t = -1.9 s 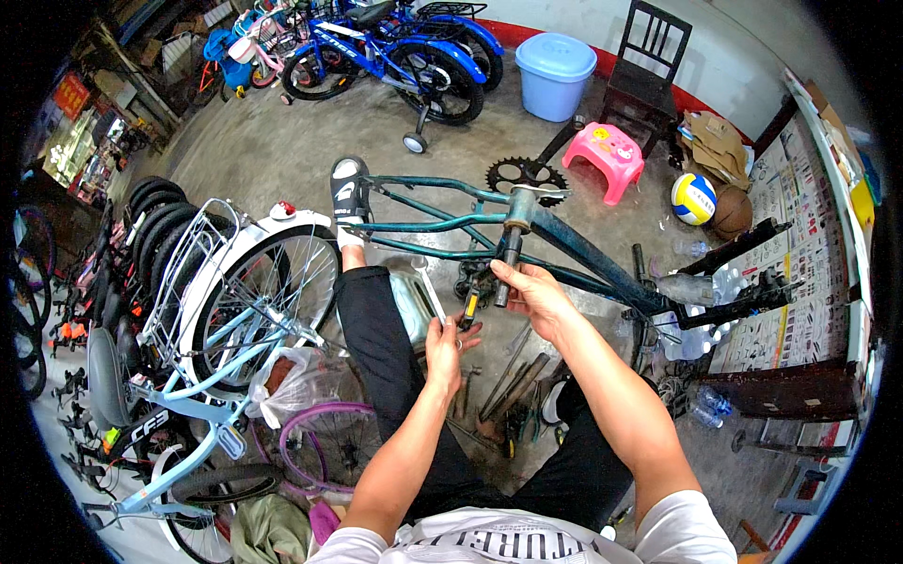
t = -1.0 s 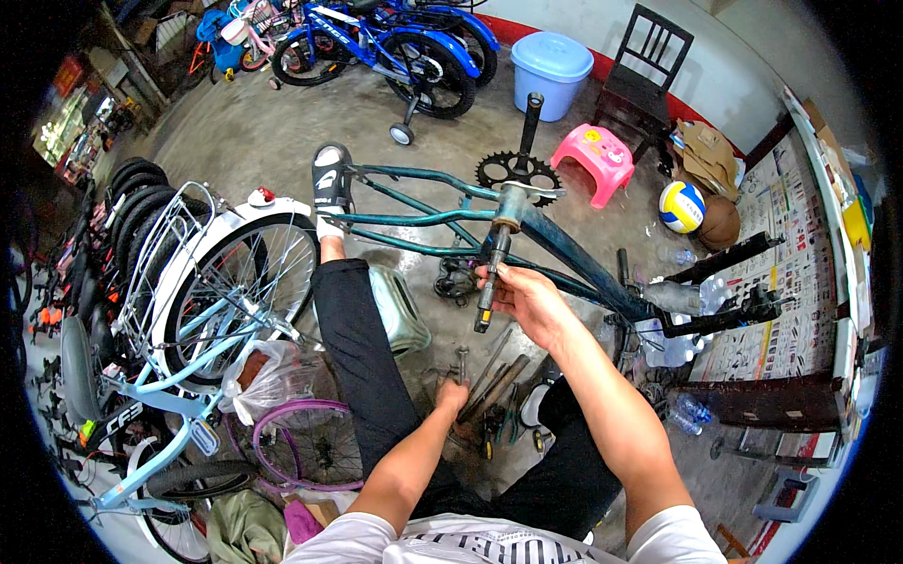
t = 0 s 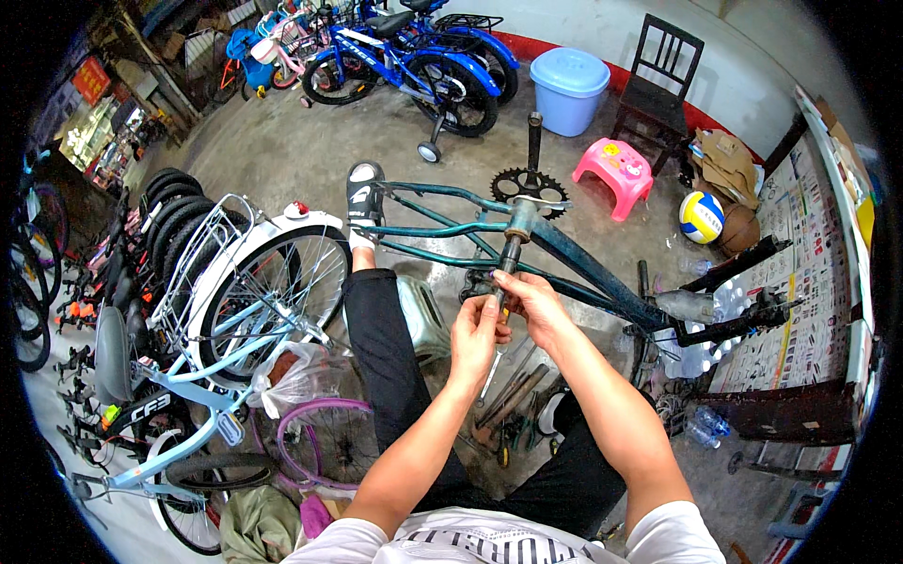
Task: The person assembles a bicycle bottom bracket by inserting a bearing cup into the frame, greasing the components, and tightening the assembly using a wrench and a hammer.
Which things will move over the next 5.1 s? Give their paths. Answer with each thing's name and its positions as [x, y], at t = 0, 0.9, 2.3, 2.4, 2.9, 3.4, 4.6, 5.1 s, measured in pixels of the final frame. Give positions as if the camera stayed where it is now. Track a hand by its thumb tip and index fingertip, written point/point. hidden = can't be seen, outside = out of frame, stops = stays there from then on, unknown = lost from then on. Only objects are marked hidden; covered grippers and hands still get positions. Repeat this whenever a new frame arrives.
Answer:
black crank arm with pedal: [508, 261] [507, 262] [508, 260] [507, 259] [501, 266] [500, 265] [510, 285] [502, 303]
metal crank puller tool: [501, 296] [495, 297] [500, 297] [499, 296] [491, 304] [484, 307] [483, 324] [470, 336]
left hand: [495, 299]/[498, 303] [504, 298]/[495, 292] [505, 301]/[500, 295] [504, 301]/[499, 294] [500, 311]/[494, 302] [492, 312]/[491, 295] [496, 322]/[492, 310] [476, 341]/[472, 332]
right hand: [501, 272]/[499, 285] [500, 267]/[496, 279] [503, 268]/[501, 280] [503, 267]/[498, 279] [498, 287]/[493, 281] [485, 318]/[482, 297] [520, 273]/[532, 259] [507, 276]/[509, 270]

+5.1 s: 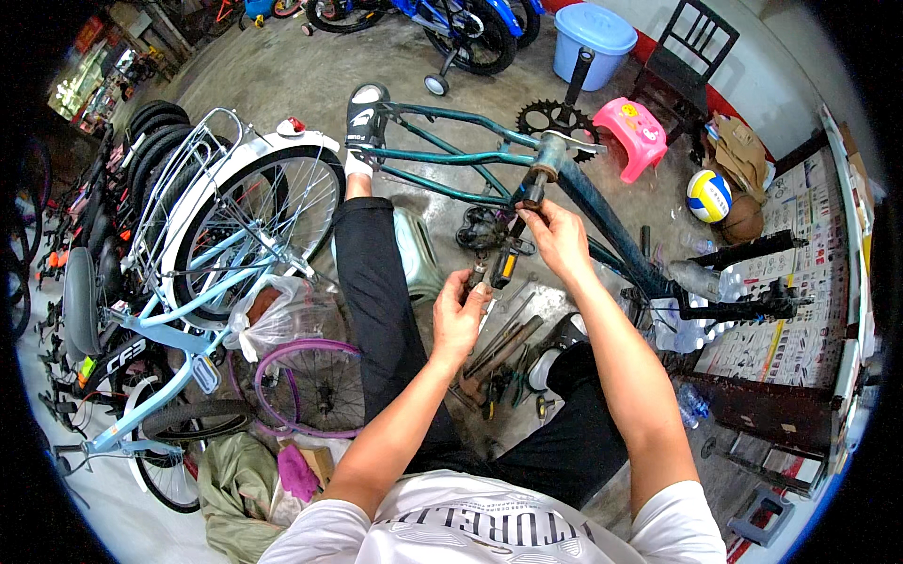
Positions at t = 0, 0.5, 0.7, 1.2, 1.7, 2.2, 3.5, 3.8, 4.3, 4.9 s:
black crank arm with pedal: [514, 245] [535, 277] [551, 273] [575, 277] [639, 269] [589, 458] hidden hidden hidden hidden
black chainring with crank arm: [560, 120] [560, 120] [560, 120] [560, 120] [560, 120] [560, 120] [560, 120] [562, 125] [563, 123] [620, 62]
metal crank puller tool: [476, 278] [468, 327] [463, 330] [479, 316] hidden hidden hidden hidden hidden hidden
left hand: [483, 284]/[477, 274] [477, 337]/[476, 341] [469, 347]/[468, 346] [483, 323]/[478, 318] [495, 341]/[490, 334] [465, 366]/[464, 359] [566, 85]/[552, 58] [583, 86]/[572, 85] [590, 81]/[584, 77] [620, 56]/[631, 43]
right hand: [523, 216]/[525, 211] [539, 241]/[546, 237] [558, 240]/[562, 233] [581, 245]/[589, 246] [672, 248]/[676, 241] [620, 430]/[620, 434] [567, 184]/[557, 212] [532, 184]/[526, 213] [532, 194]/[537, 213] [623, 165]/[581, 175]

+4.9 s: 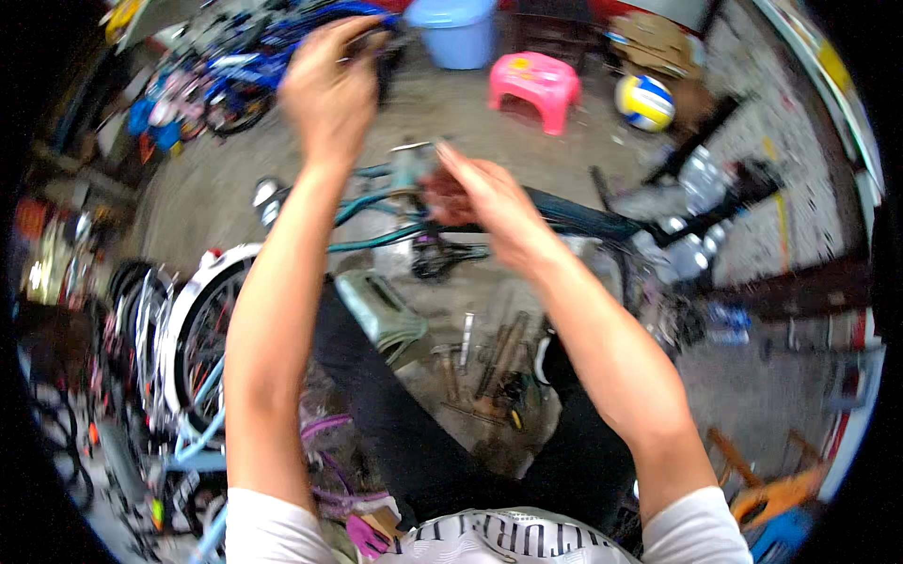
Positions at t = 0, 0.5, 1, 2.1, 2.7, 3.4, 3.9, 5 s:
teal bicycle frame with fork: [553, 211] [553, 211] [553, 211] [553, 211] [553, 211] [539, 207] [515, 153] [484, 166]
black chainring with crank arm: [370, 54] [681, 327] [667, 316] hidden hidden hidden hidden hidden
left hand: [378, 43]/[377, 22] [612, 400]/[644, 383] [374, 374]/[379, 368] [437, 410]/[442, 398] [444, 386]/[448, 376] [485, 181]/[480, 184] [447, 91]/[445, 106] [530, 340]/[532, 333]
right hand: [444, 149]/[425, 182] [667, 331]/[650, 332] [663, 341]/[667, 347] [760, 332]/[758, 316] [760, 218]/[754, 208] [723, 186]/[724, 173] [701, 150]/[711, 145] [649, 220]/[666, 182]

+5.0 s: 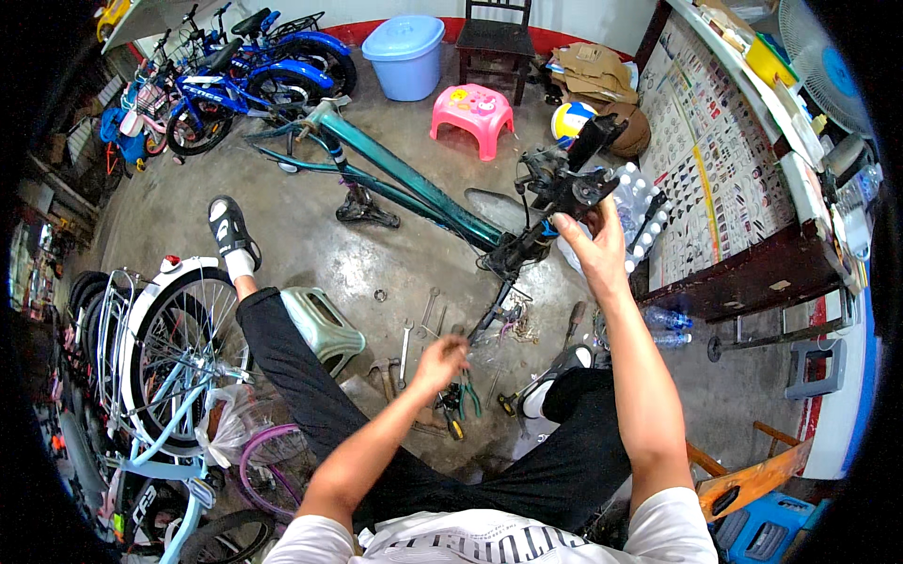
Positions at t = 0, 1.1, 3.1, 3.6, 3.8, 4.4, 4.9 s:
teal bicycle frame with fork: [409, 178] [412, 182] hidden [497, 271] [500, 271] [433, 202] [433, 202]
left hand: [463, 347]/[465, 342] [465, 398]/[467, 395] [444, 415]/[440, 414] [444, 405]/[441, 406] [465, 413]/[467, 408] [505, 402]/[503, 400] [471, 413]/[476, 404]
right hand: [556, 220]/[574, 188] [548, 208]/[549, 193] unknown

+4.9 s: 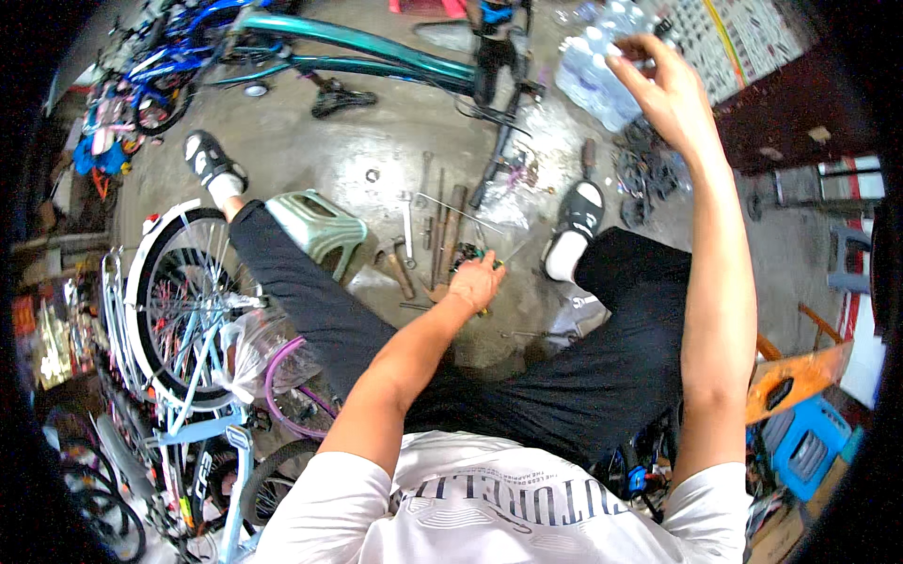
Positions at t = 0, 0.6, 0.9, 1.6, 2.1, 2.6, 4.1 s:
left hand: [491, 282]/[496, 271] [441, 145]/[440, 117] [778, 220]/[774, 201] [638, 205]/[629, 195] [635, 206]/[627, 197] [638, 217]/[629, 205] [626, 216]/[617, 210]
right hand: [614, 60]/[625, 45] [725, 283]/[719, 274] [595, 402]/[589, 405] [535, 424]/[537, 426] [558, 401]/[566, 375] [596, 415]/[596, 402] [543, 392]/[537, 397]

